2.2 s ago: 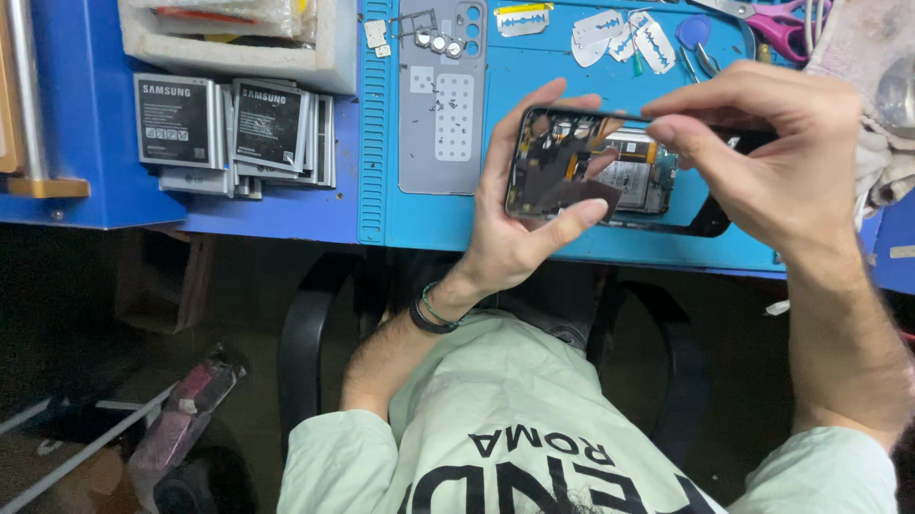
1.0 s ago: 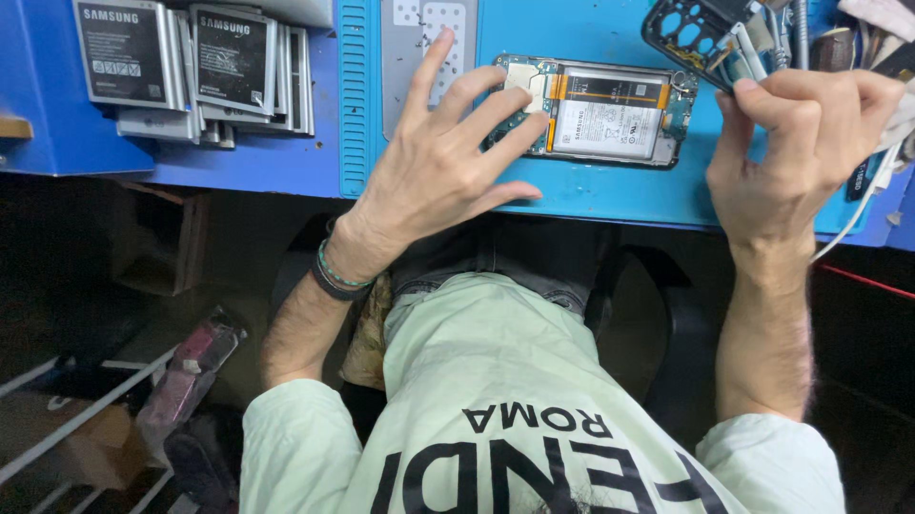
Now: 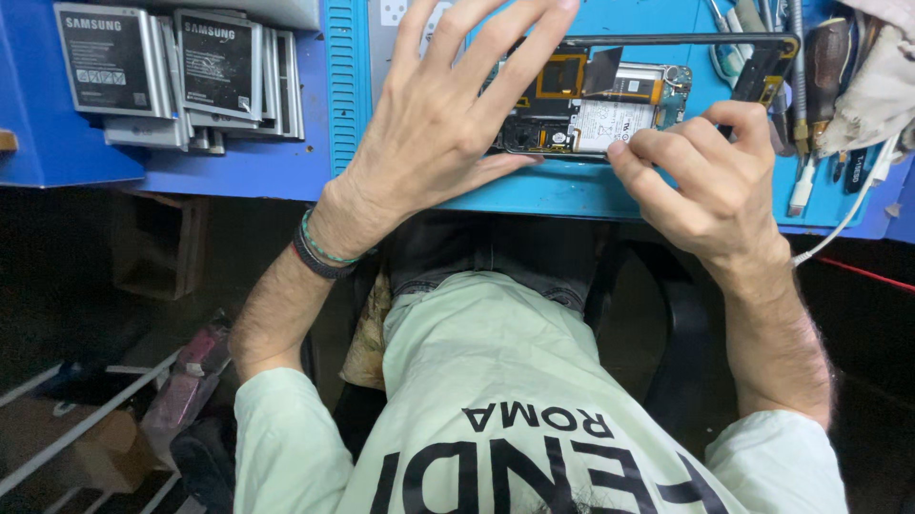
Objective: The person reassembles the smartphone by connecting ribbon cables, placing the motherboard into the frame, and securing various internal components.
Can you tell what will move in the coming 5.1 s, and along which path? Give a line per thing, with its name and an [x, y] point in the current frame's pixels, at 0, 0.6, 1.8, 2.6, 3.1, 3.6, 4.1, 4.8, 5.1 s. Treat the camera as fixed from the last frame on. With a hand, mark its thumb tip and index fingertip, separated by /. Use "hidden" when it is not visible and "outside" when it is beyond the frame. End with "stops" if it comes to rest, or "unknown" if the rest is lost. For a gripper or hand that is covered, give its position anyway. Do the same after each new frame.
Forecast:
black phone midframe with orange antenna traces: [643, 97] [601, 99] [605, 101] [607, 98] [596, 98] [588, 101] [593, 100] [601, 95] [594, 91]
left hand: [551, 168]/[563, 6] [524, 190]/[522, 20] [518, 159]/[529, 19] [523, 140]/[533, 27] [512, 156]/[525, 31] [506, 158]/[518, 35] [512, 155]/[525, 32] [533, 135]/[525, 30] [524, 146]/[515, 36]
right hand: [626, 141]/[620, 154] [577, 147]/[551, 137] [576, 138]/[553, 131] [578, 135]/[551, 128] [577, 143]/[545, 132] [566, 145]/[542, 137] [570, 142]/[548, 135] [559, 140]/[545, 126] [563, 139]/[546, 128]

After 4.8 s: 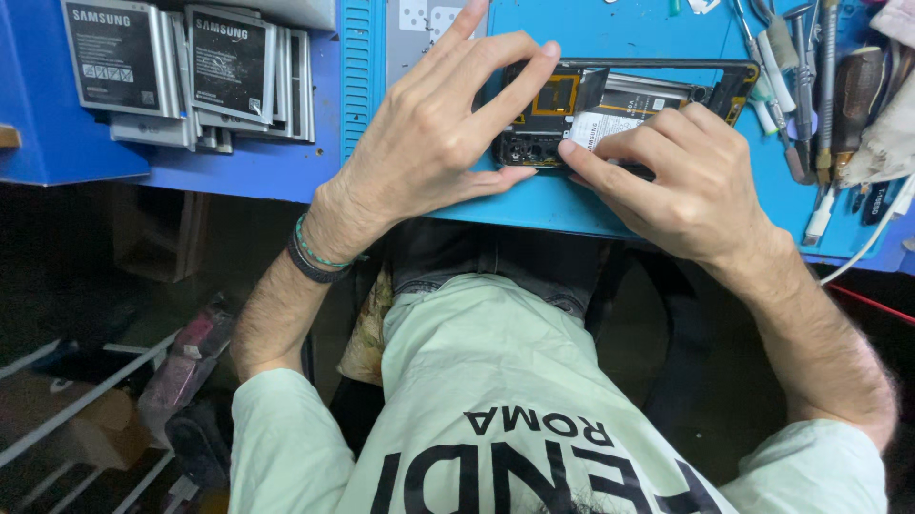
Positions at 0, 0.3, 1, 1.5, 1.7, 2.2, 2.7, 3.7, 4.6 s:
black phone midframe with orange antenna traces: [625, 117] [618, 112] [614, 107] [614, 110] [613, 117] [610, 120] [611, 121] [607, 122] [603, 122]
left hand: [551, 151]/[553, 49] [541, 161]/[541, 54] [529, 158]/[533, 53] [526, 162]/[529, 58] [524, 170]/[532, 58] [516, 173]/[537, 55] [520, 175]/[537, 58] [516, 179]/[529, 57] [535, 196]/[571, 64]
right hand: [578, 158]/[565, 145] [581, 156]/[565, 145] [589, 148]/[566, 140] [579, 148]/[567, 146] [569, 154]/[568, 150] [562, 157]/[566, 149] [565, 165]/[568, 148] [566, 172]/[568, 151] [563, 176]/[567, 148]

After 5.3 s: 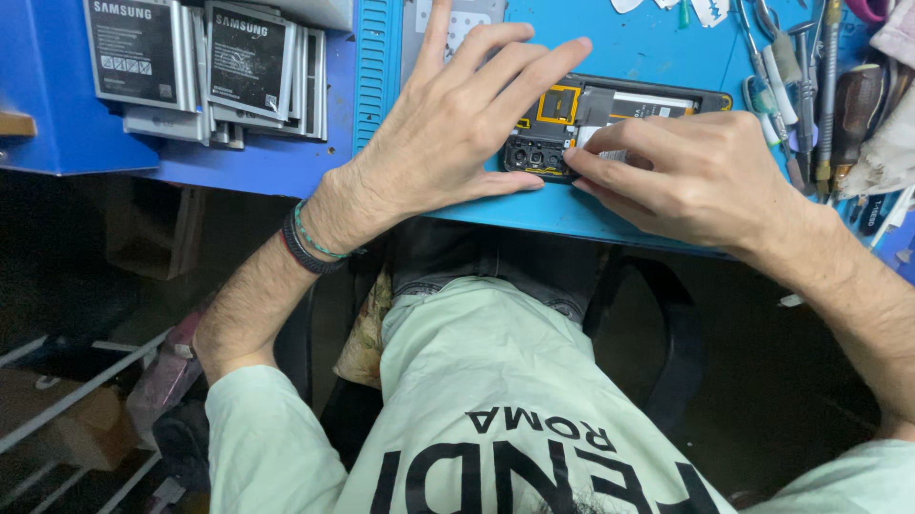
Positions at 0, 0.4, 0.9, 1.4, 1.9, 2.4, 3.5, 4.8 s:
left hand: [539, 190]/[579, 41] [536, 193]/[573, 40] [537, 190]/[568, 37] [538, 192]/[574, 33] [540, 187]/[577, 31] [548, 191]/[567, 36] [565, 186]/[562, 38] [539, 179]/[600, 51]
right hand: [584, 172]/[575, 153] [588, 170]/[577, 153] [580, 170]/[595, 167] [583, 172]/[574, 154] [583, 180]/[576, 153] [584, 182]/[576, 154] [581, 180]/[578, 156] [678, 196]/[722, 88]

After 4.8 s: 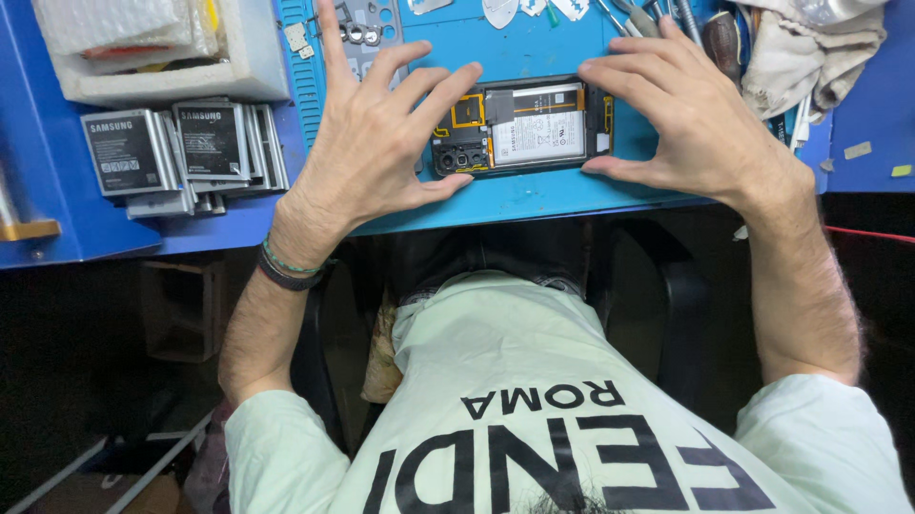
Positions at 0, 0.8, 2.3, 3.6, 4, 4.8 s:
black phone midframe with orange antenna traces: [522, 127] [519, 128] [528, 130] [528, 71] [520, 100] [523, 150]
open smartphone body with battery and motherboard: [522, 127] [522, 127] [528, 130] [529, 72] [521, 101] [524, 151]
left hand: [467, 179]/[475, 64] [465, 194]/[461, 92] [598, 105]/[588, 73] outside [496, 18]/outside [499, 68]/[506, 46]
right hand: [590, 164]/[588, 66] [592, 178]/[598, 50] [581, 177]/[580, 166] outside [555, 3]/outside [528, 63]/[533, 51]

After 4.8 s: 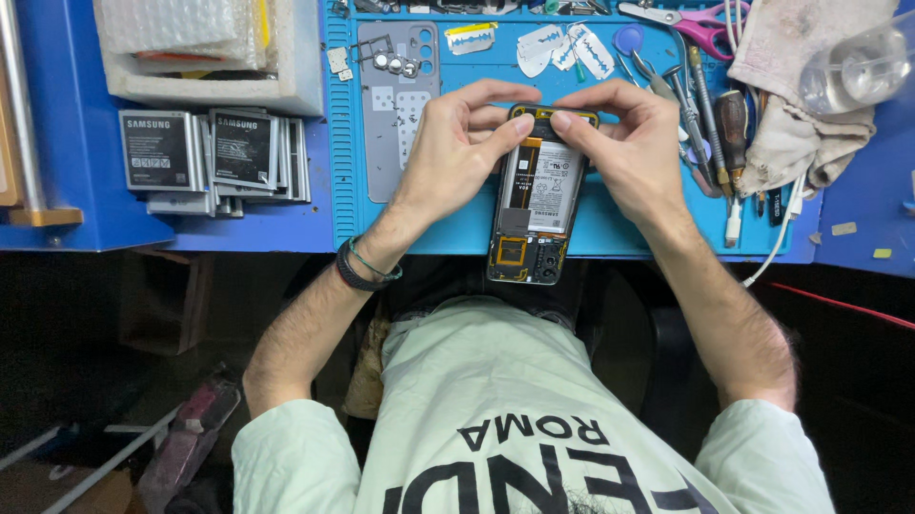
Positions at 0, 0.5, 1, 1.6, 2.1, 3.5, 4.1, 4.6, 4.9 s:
black phone midframe with orange antenna traces: [540, 194] [538, 198] [538, 197] [537, 194] [544, 182] [544, 176] [542, 182] [556, 179] [558, 173]
open smartphone body with battery and motherboard: [540, 194] [537, 198] [538, 197] [537, 194] [544, 182] [538, 183] [541, 182] [556, 179] [559, 173]
left hand: [528, 119]/[537, 99] [526, 113]/[533, 107] [524, 111]/[529, 111] [512, 98]/[520, 83] [525, 143]/[530, 84] [539, 159]/[523, 85] [521, 159]/[527, 83] [537, 149]/[552, 87] [543, 144]/[575, 79]
right hand: [554, 116]/[559, 105] [534, 115]/[540, 107] [531, 112]/[538, 107] [551, 133]/[559, 100] [566, 117]/[577, 77] [572, 113]/[589, 88] [571, 120]/[588, 87] [588, 141]/[591, 95] [598, 141]/[617, 95]

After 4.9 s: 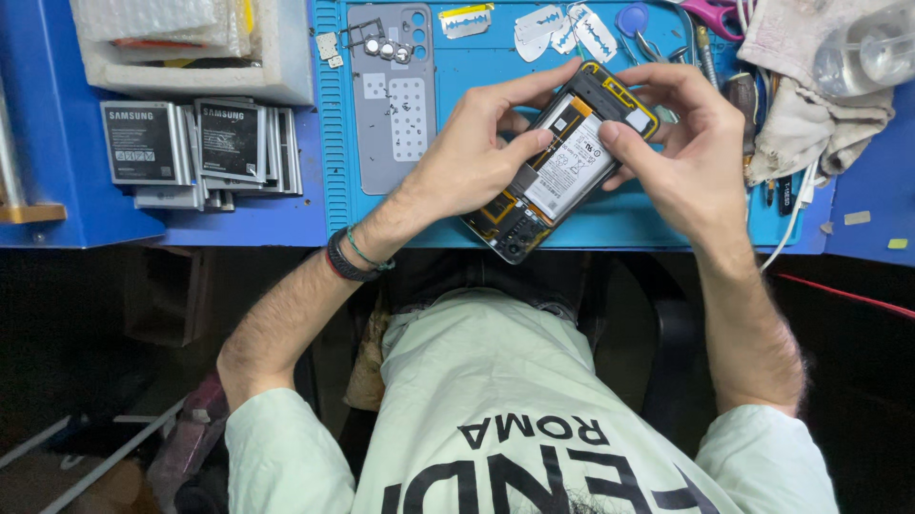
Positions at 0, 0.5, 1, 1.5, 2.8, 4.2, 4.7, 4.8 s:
black phone midframe with orange antenna traces: [560, 161] [546, 162] [550, 170] [539, 161] [539, 171] [524, 170] stops
open smartphone body with battery and motherboard: [560, 161] [543, 164] [531, 166] stops
left hand: [545, 131]/[578, 61] [569, 131]/[616, 113] [569, 186]/[589, 101] [532, 202]/[559, 115] [525, 221]/[568, 152] [472, 206]/[487, 99] stops
right hand: [602, 128]/[622, 78] [595, 214]/[644, 119] [612, 238]/[637, 122] [600, 205]/[609, 125] [594, 237]/[621, 131] [595, 209]/[604, 141] [577, 211]/[595, 153] [554, 231]/[553, 187]

